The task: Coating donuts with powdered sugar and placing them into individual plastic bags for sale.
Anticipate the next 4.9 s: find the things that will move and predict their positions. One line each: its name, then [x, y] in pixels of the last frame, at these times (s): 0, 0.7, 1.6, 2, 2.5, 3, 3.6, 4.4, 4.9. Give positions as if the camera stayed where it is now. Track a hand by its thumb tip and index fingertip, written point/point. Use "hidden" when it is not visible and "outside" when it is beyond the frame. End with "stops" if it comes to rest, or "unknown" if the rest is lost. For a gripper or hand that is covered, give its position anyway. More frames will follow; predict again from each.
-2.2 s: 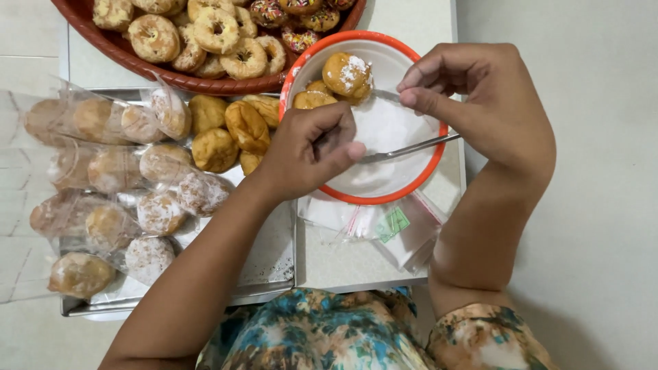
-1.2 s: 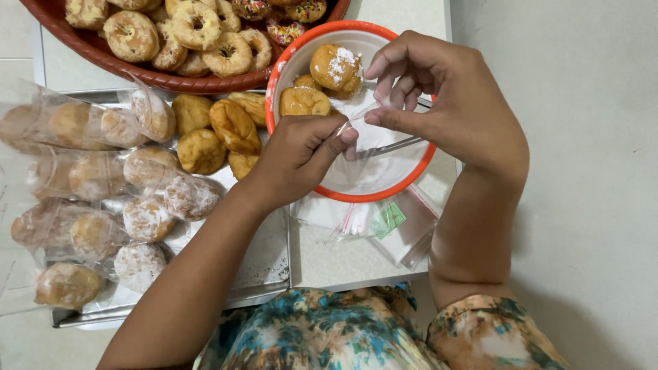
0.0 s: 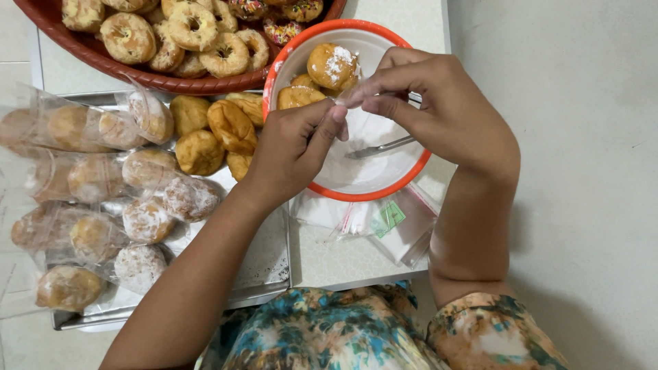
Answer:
clear plastic bag: [355, 105] [364, 109] [365, 105] [371, 96] [367, 95] [350, 91] [333, 82] stops
metal tongs: [391, 144] [391, 144] [391, 144] [391, 144] [391, 144] [391, 144] [403, 116] [406, 116] [368, 116]
left hand: [341, 113]/[342, 140] [341, 116]/[332, 140] [327, 105]/[316, 111] [358, 123]/[348, 95] [351, 120]/[343, 116] [322, 99]/[319, 97] [307, 92]/[304, 86] stops
right hand: [360, 104]/[344, 97] [378, 112]/[353, 120] [377, 122]/[343, 124] [380, 100]/[333, 114] [365, 133]/[341, 119] [416, 63]/[405, 78] [412, 155]/[402, 94] [421, 139]/[409, 101] [383, 141]/[363, 93]

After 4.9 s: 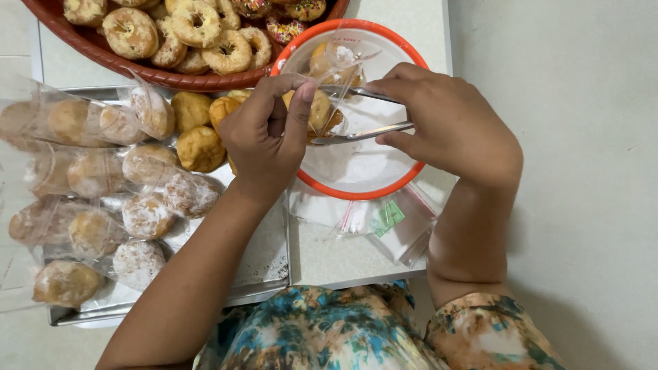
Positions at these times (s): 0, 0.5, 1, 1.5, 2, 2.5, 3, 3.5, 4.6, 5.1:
metal tongs: [370, 115] [422, 107] [428, 98] [371, 130] [390, 119] [368, 140] [381, 148] [386, 135] [415, 115] [393, 127]
round golden donut: [318, 107] [361, 102] [380, 91] stops
oval browned donut: [327, 125] [327, 125] [327, 125] [327, 125] [353, 122] [335, 141] [342, 156] [331, 151] [346, 144] [349, 137]
right hand: [384, 141]/[364, 93] [442, 134]/[429, 88] [442, 121]/[437, 88] [382, 150]/[357, 111] [410, 137]/[392, 103] [386, 153]/[362, 126] [400, 158]/[378, 136] [399, 152]/[383, 119] [435, 133]/[420, 103] [410, 144]/[393, 110]

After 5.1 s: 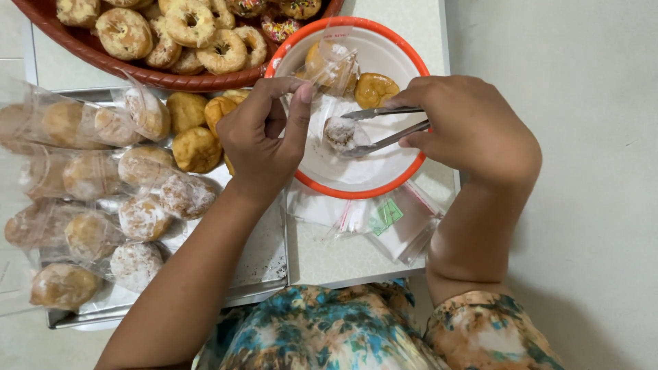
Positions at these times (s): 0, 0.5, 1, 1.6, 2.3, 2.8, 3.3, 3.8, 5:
metal tongs: [389, 125] [368, 131] [339, 129] [393, 108] [401, 100] [408, 101] [401, 108] [404, 110] [411, 106]
oval browned donut: [345, 136] [356, 124] stops
right hand: [407, 142]/[389, 108] [389, 148]/[362, 113] [368, 131]/[335, 125] [417, 116]/[394, 97] [425, 110]/[412, 87] [432, 109]/[416, 90] [433, 111]/[410, 100] [434, 116]/[412, 101] [438, 112]/[420, 97]

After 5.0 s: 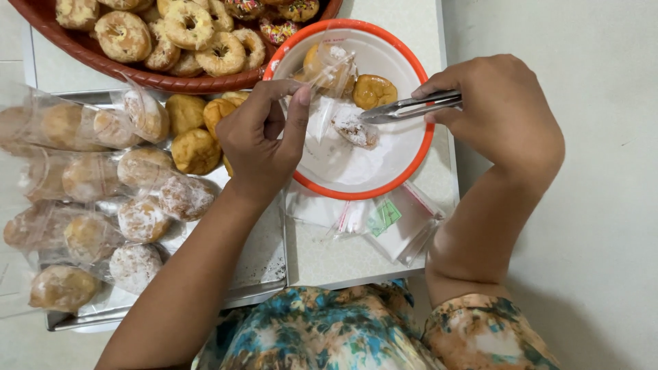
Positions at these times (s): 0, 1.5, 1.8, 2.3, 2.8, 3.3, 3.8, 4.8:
metal tongs: [409, 107] [403, 113] [404, 112] [413, 109] [404, 113] [406, 118] [381, 151] [379, 133]
right hand: [436, 113]/[418, 98] [435, 118]/[415, 101] [433, 117]/[415, 101] [437, 119]/[422, 100] [435, 118]/[415, 99] [433, 126]/[414, 106] [416, 141]/[382, 147] [406, 133]/[384, 122]

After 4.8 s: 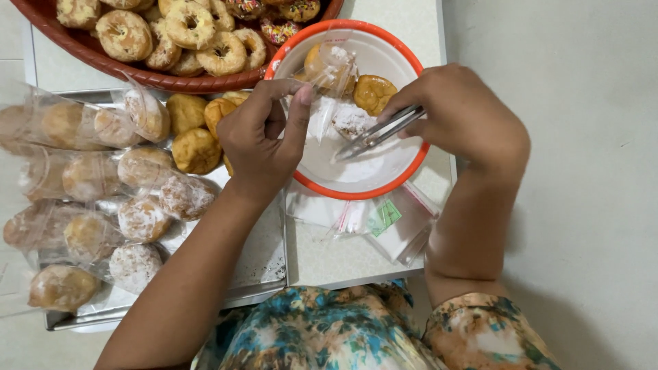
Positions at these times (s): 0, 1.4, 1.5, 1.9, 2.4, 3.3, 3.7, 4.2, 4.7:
metal tongs: [378, 134] [405, 127] [412, 117] [402, 122] [385, 118] [402, 141] [371, 130] [402, 123] [392, 130]
oval browned donut: [353, 121] [344, 141] [347, 137] [343, 141] [332, 131] [331, 153] stops
right hand: [406, 134]/[383, 123] [435, 138]/[416, 109] [438, 132]/[420, 102] [428, 133]/[407, 106] [412, 130]/[385, 103] [425, 147]/[405, 137] [398, 140]/[373, 113] [428, 131]/[404, 105] [420, 130]/[394, 118]

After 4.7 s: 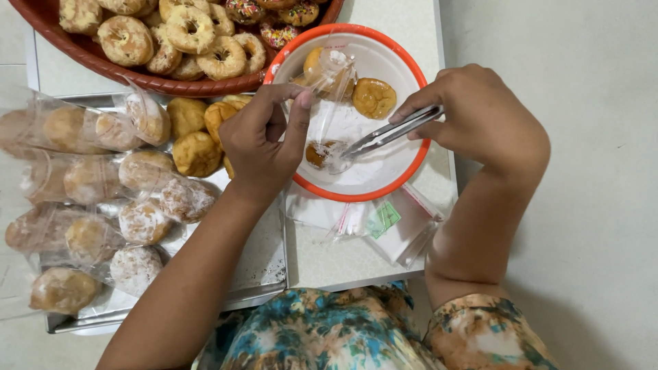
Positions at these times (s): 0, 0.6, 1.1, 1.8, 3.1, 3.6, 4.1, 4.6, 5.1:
metal tongs: [391, 133] [398, 126] [385, 119] [378, 148] [363, 108] [380, 118] [380, 123] [385, 116] [395, 121]
oval browned donut: [329, 155] [329, 155] [330, 133] [330, 134] [330, 134] [330, 134] [327, 148] [341, 121] [339, 129]
right hand: [418, 132]/[392, 120] [429, 134]/[402, 109] [410, 132]/[383, 98] [409, 148]/[386, 137] [366, 112]/[353, 95] [407, 133]/[381, 92] [401, 142]/[383, 107] [406, 129]/[391, 106] [459, 114]/[412, 103]

